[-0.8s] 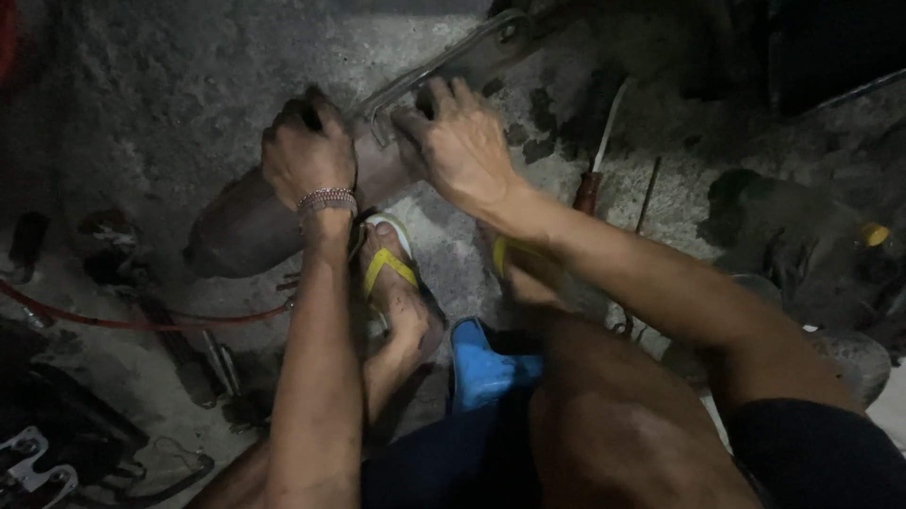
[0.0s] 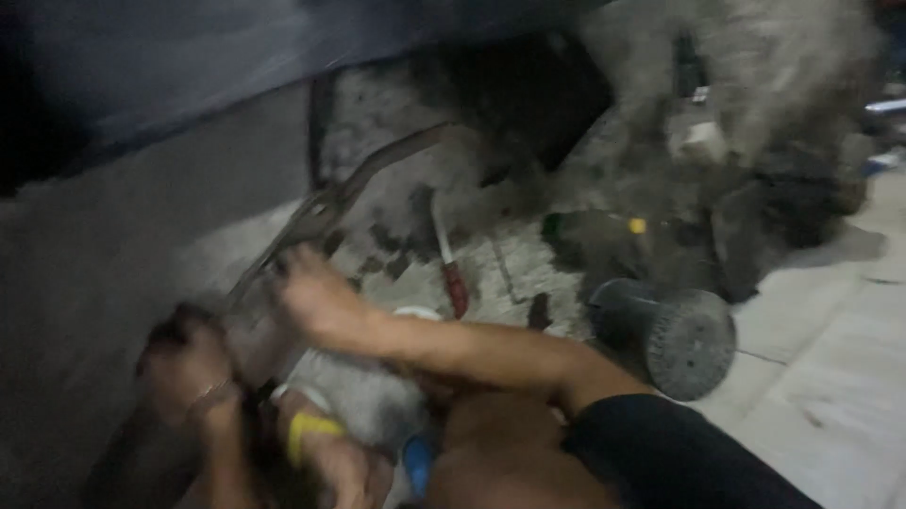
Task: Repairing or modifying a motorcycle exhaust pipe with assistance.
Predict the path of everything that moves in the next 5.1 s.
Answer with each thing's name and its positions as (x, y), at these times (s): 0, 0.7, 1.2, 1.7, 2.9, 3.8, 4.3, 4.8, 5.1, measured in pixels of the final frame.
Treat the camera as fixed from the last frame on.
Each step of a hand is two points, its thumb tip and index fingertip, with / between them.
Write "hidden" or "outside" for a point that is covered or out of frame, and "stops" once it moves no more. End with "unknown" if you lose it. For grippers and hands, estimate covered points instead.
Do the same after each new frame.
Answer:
rusty motorcycle exhaust pipe with muffler: (248, 346) (267, 342) (248, 367) (255, 347) (265, 339) stops
dark piece of sandpaper: (279, 269) (283, 282) (267, 301) (270, 288) (272, 292) (289, 266) (289, 257) (293, 270) (280, 272)
left hand: (193, 315)/(198, 355) (196, 321)/(199, 354) (182, 350)/(181, 374) (186, 328)/(200, 339) (194, 321)/(220, 337) (196, 320)/(218, 337) (198, 318)/(223, 334) (201, 316)/(218, 328) (195, 321)/(219, 332)
right hand: (295, 311)/(276, 279) (297, 325)/(288, 308) (276, 332)/(257, 312) (276, 322)/(250, 304) (273, 313)/(254, 299) (304, 286)/(277, 281) (308, 283)/(270, 278) (296, 285)/(278, 276) (287, 286)/(262, 283)

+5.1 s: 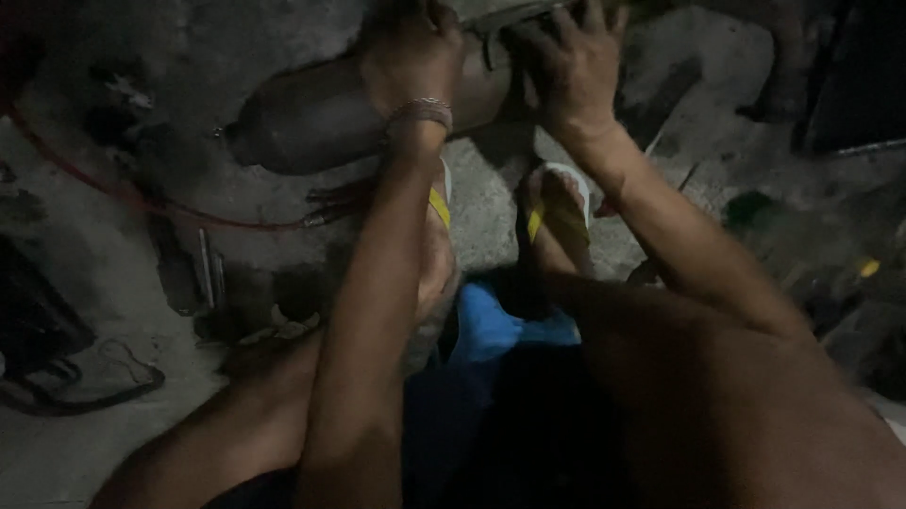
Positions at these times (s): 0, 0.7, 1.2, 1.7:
dark piece of sandpaper: (549, 28) (565, 23) (571, 54) (591, 60)
right hand: (536, 51)/(526, 23) (549, 67)/(548, 29) (544, 93)/(537, 58) (562, 95)/(555, 60)

